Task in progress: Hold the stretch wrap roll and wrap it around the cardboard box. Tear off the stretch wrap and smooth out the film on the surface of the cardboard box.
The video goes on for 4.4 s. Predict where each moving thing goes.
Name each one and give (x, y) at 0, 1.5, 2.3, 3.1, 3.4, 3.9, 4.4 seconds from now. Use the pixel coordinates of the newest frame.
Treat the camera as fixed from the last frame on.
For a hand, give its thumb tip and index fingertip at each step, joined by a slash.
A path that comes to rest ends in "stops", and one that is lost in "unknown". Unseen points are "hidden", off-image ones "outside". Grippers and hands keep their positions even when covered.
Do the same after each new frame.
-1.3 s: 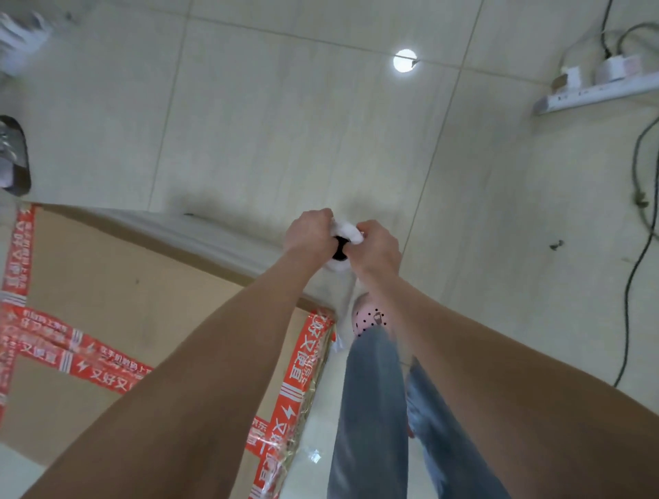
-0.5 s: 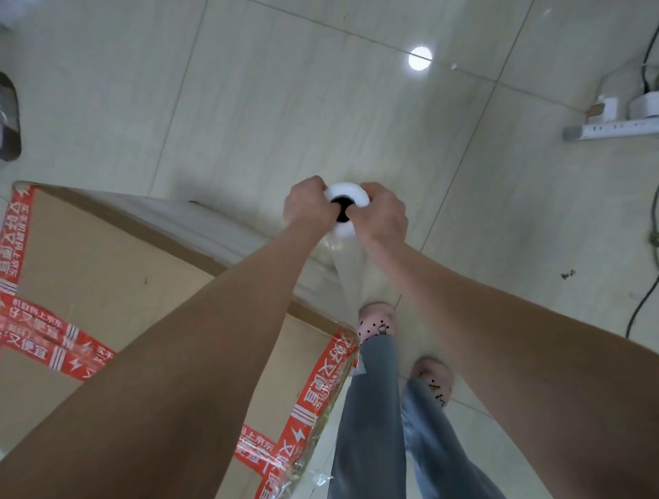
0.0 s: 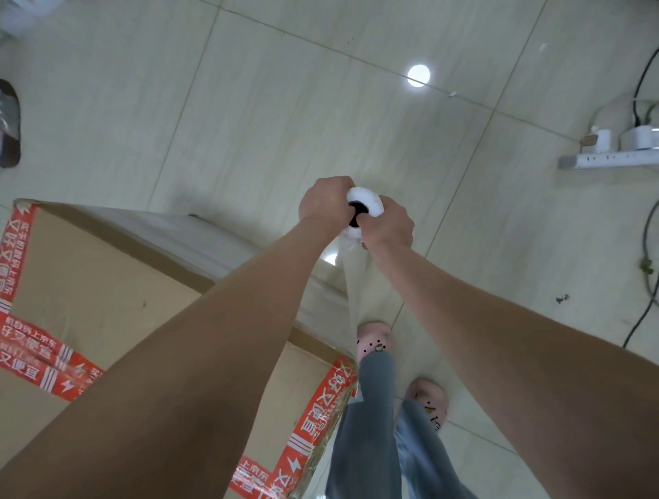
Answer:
white stretch wrap roll: (358, 218) (411, 189) (418, 208) (424, 225) (429, 228) (431, 233) (423, 225)
left hand: (346, 204)/(350, 195) (409, 174)/(392, 172) (399, 222)/(364, 198) (399, 221)/(386, 208) (402, 213)/(391, 223) (399, 219)/(396, 220) (390, 220)/(389, 217)
right hand: (365, 215)/(364, 206) (425, 169)/(425, 157) (409, 215)/(402, 173) (409, 216)/(385, 202) (409, 211)/(396, 203) (410, 219)/(404, 212) (411, 210)/(386, 172)

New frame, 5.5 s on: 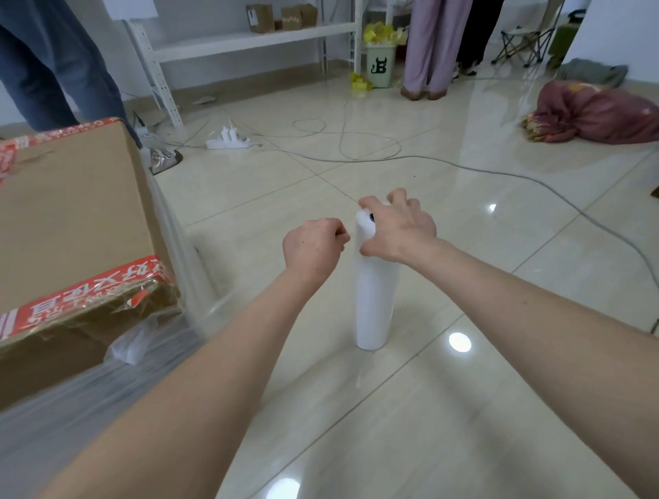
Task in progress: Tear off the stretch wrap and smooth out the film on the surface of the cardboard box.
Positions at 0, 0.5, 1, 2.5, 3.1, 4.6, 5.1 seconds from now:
left hand: (335, 229)/(342, 236) (344, 245)/(342, 251) (322, 248)/(328, 250) (321, 268)/(320, 277) (344, 285)/(329, 292) (340, 293)/(335, 283) (332, 292)/(333, 304)
right hand: (364, 248)/(362, 207) (356, 244)/(360, 250) (353, 250)/(357, 258) (359, 261)/(355, 264) (354, 272)/(347, 272) (370, 244)/(380, 207) (358, 295)/(350, 285)

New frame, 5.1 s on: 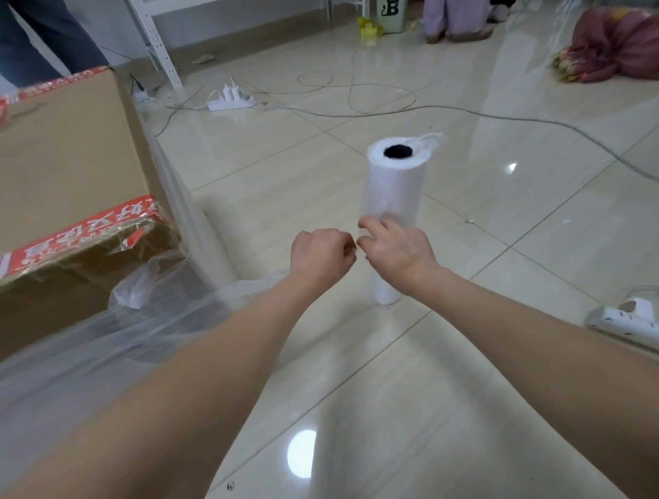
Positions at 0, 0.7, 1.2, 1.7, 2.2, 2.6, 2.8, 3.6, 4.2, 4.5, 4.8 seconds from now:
left hand: (345, 242)/(346, 255) (362, 246)/(357, 250) (344, 245)/(343, 251) (335, 249)/(338, 254) (350, 260)/(348, 252) (357, 266)/(360, 275) (351, 263)/(354, 269) (362, 284)/(349, 298) (333, 277)/(332, 281) (358, 304)/(350, 286) (361, 290)/(352, 304)
right hand: (372, 245)/(364, 235) (379, 251)/(377, 251) (373, 245)/(372, 250) (367, 249)/(369, 252) (371, 258)/(357, 238) (382, 266)/(367, 262) (378, 264)/(361, 262) (378, 282)/(370, 278) (376, 284)/(365, 275) (378, 290)/(369, 287) (380, 288)/(371, 288)

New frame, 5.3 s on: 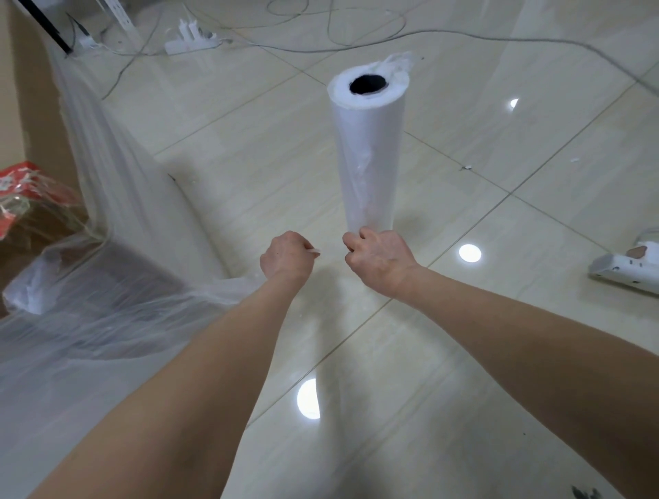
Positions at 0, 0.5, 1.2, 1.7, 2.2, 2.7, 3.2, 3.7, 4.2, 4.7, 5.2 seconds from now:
white stretch wrap roll: (369, 167) (369, 167) (369, 171) (387, 166) (385, 165) stops
left hand: (313, 250)/(311, 251) (316, 260)/(317, 266) (343, 227)/(343, 195) (360, 230)/(356, 212) (352, 258)/(345, 250) (348, 255)/(336, 263) (306, 253)/(305, 254) (357, 278)/(351, 250) (327, 247)/(316, 247) (336, 260)/(338, 265) (350, 258)/(342, 266)
right hand: (365, 253)/(355, 256) (346, 260)/(332, 246) (364, 238)/(391, 218) (385, 234)/(396, 198) (362, 266)/(360, 248) (357, 249)/(348, 247) (371, 255)/(358, 259) (361, 249)/(354, 245) (381, 255)/(372, 256) (359, 258)/(346, 245) (360, 252)/(351, 247)

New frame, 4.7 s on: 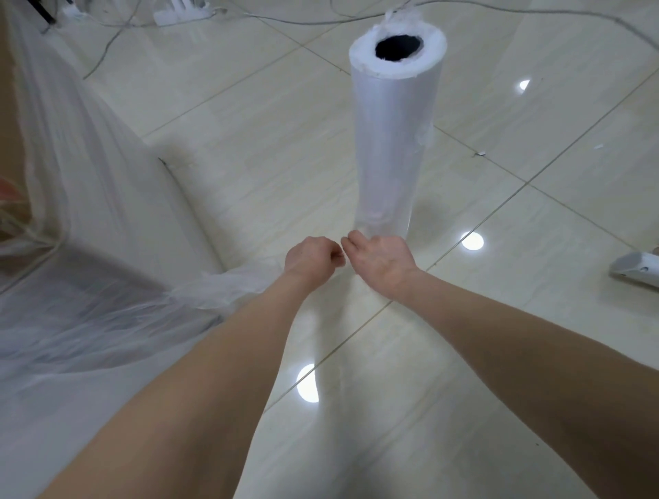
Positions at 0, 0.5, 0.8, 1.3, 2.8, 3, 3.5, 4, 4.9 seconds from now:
white stretch wrap roll: (390, 146) (390, 146) (390, 146) (390, 146) (396, 121) (394, 115) (368, 119) (301, 54) (279, 48)
left hand: (338, 255)/(340, 260) (353, 253)/(344, 261) (321, 244)/(323, 254) (329, 260)/(299, 211) (377, 32)/(355, 43) (388, 32)/(358, 24) (328, 29)/(323, 36) outside outside
right hand: (364, 254)/(349, 239) (364, 247)/(355, 240) (371, 253)/(359, 254) (413, 253)/(406, 244) (451, 39)/(442, 64) (415, 29)/(435, 41) (388, 26)/(396, 24) outside outside

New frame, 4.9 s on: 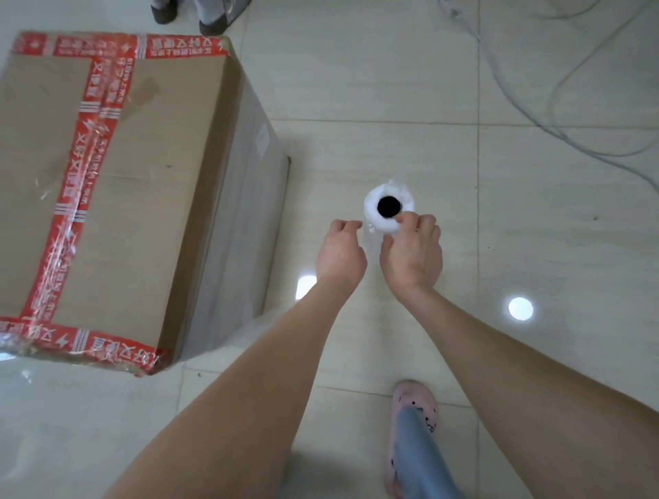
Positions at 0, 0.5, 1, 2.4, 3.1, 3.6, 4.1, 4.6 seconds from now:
left hand: (349, 248)/(355, 221) (261, 365)/(274, 340) (244, 372)/(249, 356) (196, 366)/(188, 352) (200, 365)/(200, 371) (208, 352)/(196, 338) (207, 341)/(194, 324) (218, 341)/(200, 320)
right hand: (394, 236)/(404, 217) (281, 349)/(282, 329) (256, 352)/(257, 333) (227, 340)/(230, 333) (216, 374)/(220, 337) (221, 339)/(226, 331) (230, 326)/(235, 325) (235, 310)/(240, 312)

